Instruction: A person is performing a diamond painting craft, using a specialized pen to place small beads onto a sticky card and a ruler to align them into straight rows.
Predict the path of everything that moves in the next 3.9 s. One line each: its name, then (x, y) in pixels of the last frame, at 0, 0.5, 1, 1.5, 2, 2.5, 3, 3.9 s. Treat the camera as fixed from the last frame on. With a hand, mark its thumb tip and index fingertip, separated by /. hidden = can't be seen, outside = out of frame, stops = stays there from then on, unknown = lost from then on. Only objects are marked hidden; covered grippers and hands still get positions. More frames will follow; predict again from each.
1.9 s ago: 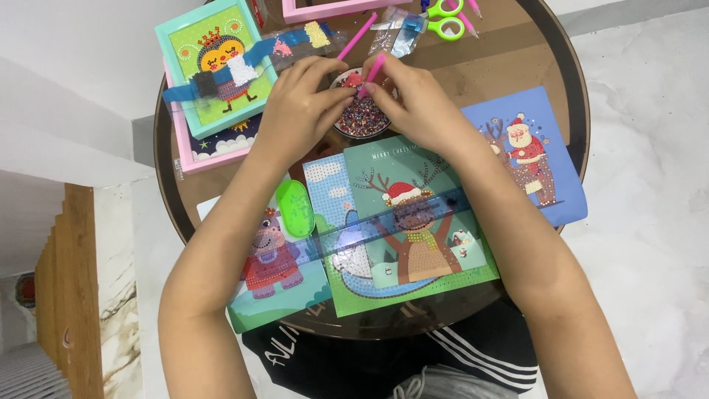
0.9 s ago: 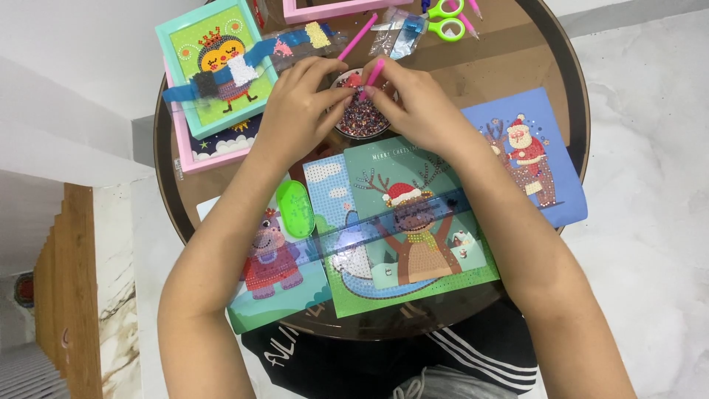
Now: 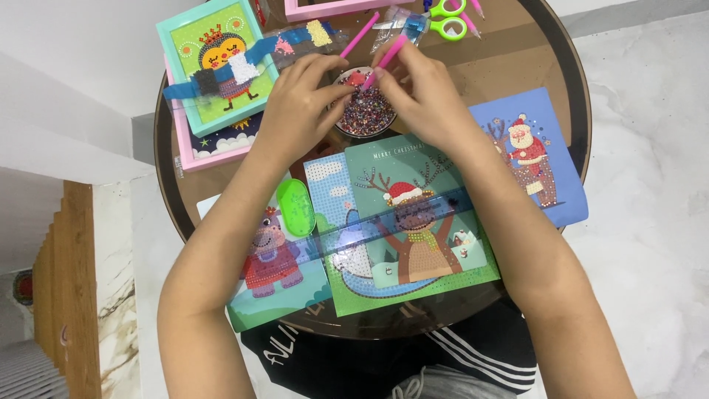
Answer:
pink diamond painting pen: (383, 63) (399, 50) (400, 49) (407, 44) (409, 45) (373, 125) (369, 139) (656, 183)
left hand: (350, 98)/(351, 88) (366, 102)/(351, 92) (362, 96)/(353, 91) (357, 102)/(353, 102) (357, 102)/(359, 98) (353, 101)/(357, 98) (349, 97)/(352, 100) (356, 100)/(357, 99)
right hand: (376, 71)/(375, 70) (389, 53)/(391, 53) (390, 52)/(391, 54) (399, 46)/(400, 51) (399, 49)/(398, 49) (376, 144)/(374, 147) (373, 156)/(374, 163) (624, 175)/(600, 163)

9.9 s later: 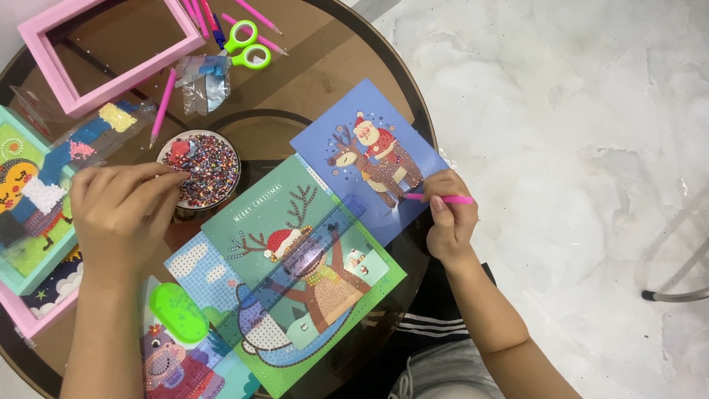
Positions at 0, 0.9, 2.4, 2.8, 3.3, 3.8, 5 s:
pink diamond painting pen: (436, 198) (489, 242) (373, 222) (372, 218) (366, 220) (377, 215) (398, 211)
translucent blue ruler: (288, 270) (288, 270) (288, 270) (288, 270) (288, 270) (293, 267) (279, 229)
left hand: (178, 175)/(180, 178) (179, 178)/(180, 178) (137, 182)/(150, 208) (29, 191)/(52, 211) outside outside/(10, 196) (56, 189)/(30, 184)
right hand: (437, 196)/(425, 200) (493, 252)/(483, 242) (363, 245)/(359, 243) (368, 230)/(365, 239) (355, 235)/(360, 243) (361, 227)/(371, 234) (384, 208)/(391, 229)

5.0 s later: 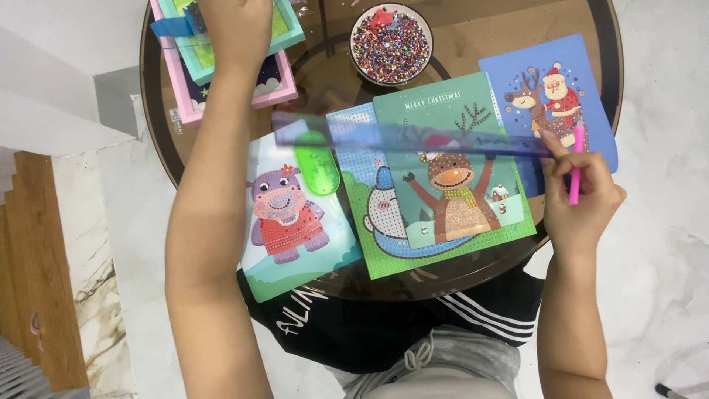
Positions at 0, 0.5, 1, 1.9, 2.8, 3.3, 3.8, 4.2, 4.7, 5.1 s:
pink diamond painting pen: (577, 162) (582, 159) (588, 158) (601, 153) (610, 148) (608, 145) (608, 145) (608, 143) (614, 145) (672, 159)
translucent blue ruler: (415, 140) (421, 124) (432, 90) (441, 85) (448, 87) (445, 102) (450, 109) (444, 110) (446, 110) (436, 107)
right hand: (556, 156)/(561, 176) (564, 153)/(566, 171) (568, 151)/(572, 171) (572, 143)/(581, 165) (568, 156)/(590, 163) (562, 156)/(586, 162) (564, 156)/(586, 162) (564, 154)/(585, 159) (576, 166)/(594, 159) (656, 169)/(654, 144)

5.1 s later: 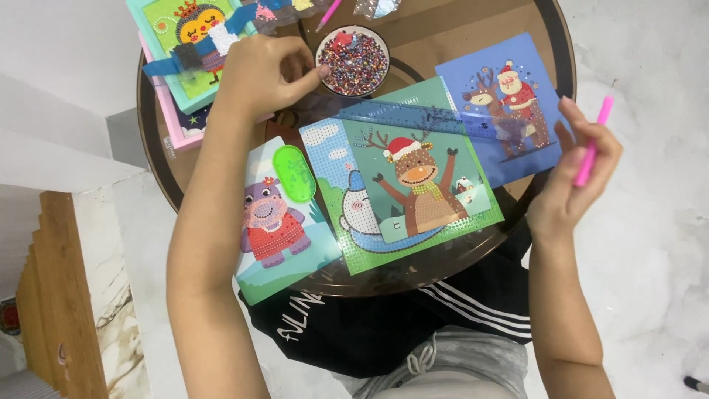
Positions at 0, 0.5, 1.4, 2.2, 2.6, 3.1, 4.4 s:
pink diamond painting pen: (594, 140) (328, 92) (305, 143) (329, 106) (546, 116) (537, 185) (507, 199)
left hand: (327, 69)/(307, 75) (311, 47)/(300, 56) (303, 37)/(292, 53) (301, 33)/(288, 53) (300, 33)/(292, 53) (296, 37)/(289, 52) (294, 35)/(283, 53)
right hand: (580, 150)/(579, 128) (310, 97)/(314, 97) (298, 154)/(293, 151) (320, 108)/(321, 112) (590, 94)/(537, 116) (571, 170)/(539, 186) (527, 198)/(505, 202)

